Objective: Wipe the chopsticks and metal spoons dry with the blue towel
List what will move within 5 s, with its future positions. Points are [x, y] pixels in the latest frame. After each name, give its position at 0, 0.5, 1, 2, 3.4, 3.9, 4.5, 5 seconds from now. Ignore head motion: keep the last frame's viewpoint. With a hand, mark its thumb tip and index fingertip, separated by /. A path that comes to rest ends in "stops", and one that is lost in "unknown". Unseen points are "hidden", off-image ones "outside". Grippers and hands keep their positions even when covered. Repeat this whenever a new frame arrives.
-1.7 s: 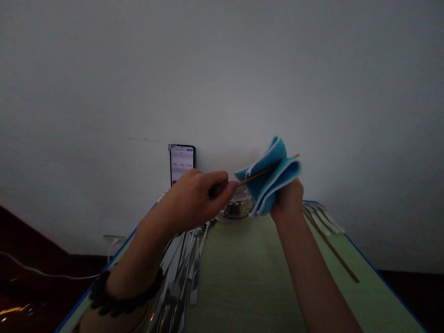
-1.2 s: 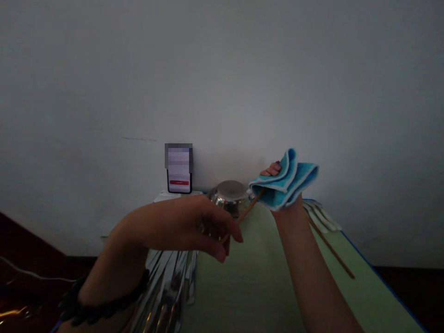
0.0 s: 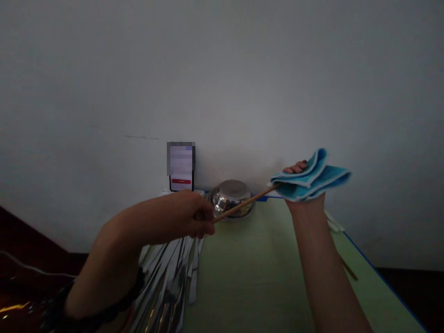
blue towel: [311, 179] [303, 181] [296, 183] [277, 212] [258, 223] [305, 194] [273, 173] [269, 170]
wooden chopstick: [248, 201] [261, 194] [250, 203] [242, 182] [235, 182] [252, 209] [251, 194] [248, 196]
left hand: [213, 231]/[207, 238] [240, 231]/[230, 231] [219, 240]/[206, 255] [226, 187]/[225, 191] [231, 186]/[226, 188] [239, 223]/[238, 226] [234, 221]/[236, 230] [236, 217]/[234, 229]

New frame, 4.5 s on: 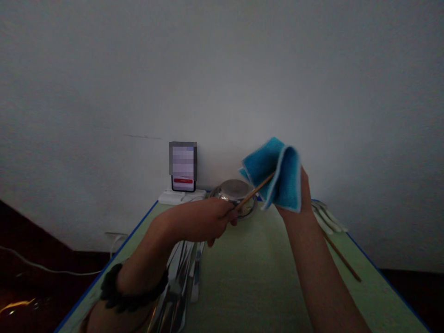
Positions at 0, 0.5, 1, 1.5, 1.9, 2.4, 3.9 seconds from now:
blue towel: [275, 172] [271, 169] [293, 183] [259, 162] [261, 159] [257, 165] hidden
wooden chopstick: [253, 193] [249, 195] [249, 196] [250, 194] [264, 171] [264, 172] [278, 190]
left hand: [235, 220]/[237, 229] [237, 216]/[235, 228] [238, 217]/[237, 231] [238, 214]/[236, 229] [241, 187]/[238, 199] [240, 191]/[242, 199] [260, 222]/[257, 224]
right hand: [290, 153]/[273, 153] [291, 157]/[278, 160] [291, 153]/[280, 164] [275, 153]/[262, 152] [276, 155]/[264, 151] [274, 157]/[262, 156] unknown

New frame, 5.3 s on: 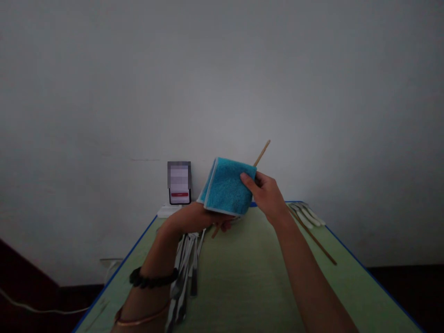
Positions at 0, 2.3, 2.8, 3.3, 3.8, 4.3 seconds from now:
blue towel: [228, 187] [252, 186] [265, 182] [256, 186] [242, 188] [241, 186]
wooden chopstick: [241, 189] [232, 222] [242, 196] [240, 217] stops
left hand: [229, 219]/[228, 229] [229, 244]/[232, 245] [231, 205]/[230, 215] [243, 228]/[234, 243] [238, 226]/[234, 234] [239, 229]/[234, 244]
right hand: [243, 174]/[238, 178] [265, 166]/[258, 174] [279, 171]/[268, 172] [264, 168]/[253, 173] [263, 168]/[251, 170] [259, 169]/[249, 174]

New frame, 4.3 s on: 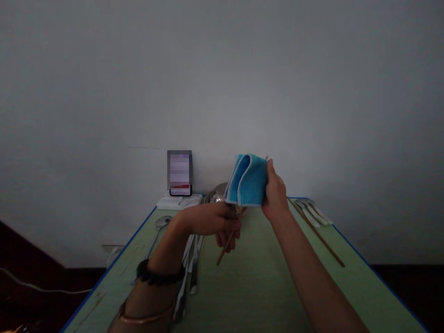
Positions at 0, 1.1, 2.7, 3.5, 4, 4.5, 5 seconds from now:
blue towel: [247, 180] [273, 178] [253, 168] [254, 174] [252, 178] [259, 178] [265, 178]
wooden chopstick: [242, 213] [244, 205] [257, 178] [258, 177] [257, 179] [253, 192] [254, 194]
left hand: [244, 227]/[238, 243] [241, 219]/[234, 231] [250, 189]/[237, 212] [250, 191]/[238, 217] [250, 195]/[237, 219] [256, 209]/[241, 228] [247, 207]/[242, 217]
right hand: [269, 162]/[257, 167] [284, 164]/[281, 173] [269, 165]/[261, 160] [264, 167]/[261, 166] [269, 172]/[258, 162] unknown

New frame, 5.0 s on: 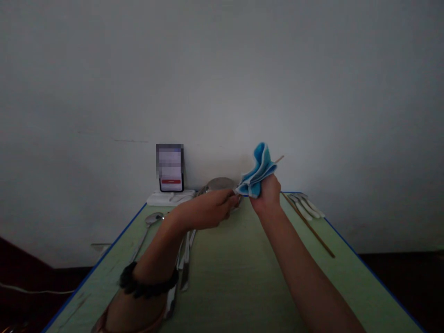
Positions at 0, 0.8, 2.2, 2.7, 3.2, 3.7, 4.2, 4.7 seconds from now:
blue towel: [258, 172] [245, 176] [244, 174] [244, 180] [234, 182] [234, 184] [246, 177] [238, 179]
wooden chopstick: [246, 189] [238, 200] [231, 209] [234, 209] [229, 212] [230, 218] [230, 206] [227, 203]
left hand: [239, 202]/[233, 213] [235, 207]/[225, 223] [238, 215]/[231, 223] [235, 215]/[233, 223] [225, 226]/[228, 228] [228, 231]/[229, 236] [226, 214]/[231, 221] [232, 208]/[229, 217]
right hand: [263, 164]/[260, 166] [262, 165]/[255, 161] [261, 158]/[252, 160] [261, 155]/[250, 159] [256, 154]/[245, 156] [252, 154]/[241, 158] [265, 156]/[257, 157] [259, 159]/[251, 159]

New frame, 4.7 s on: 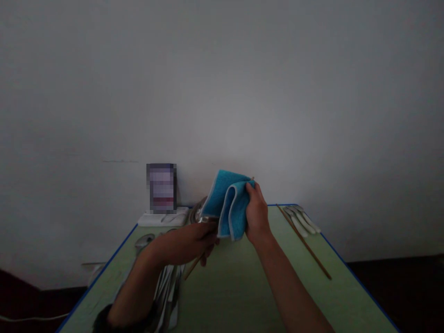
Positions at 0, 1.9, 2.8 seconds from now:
blue towel: [229, 203] hidden [235, 187]
wooden chopstick: [218, 230] [220, 238] [229, 203]
left hand: [223, 236]/[220, 245] [224, 244]/[221, 251] [225, 204]/[223, 213]

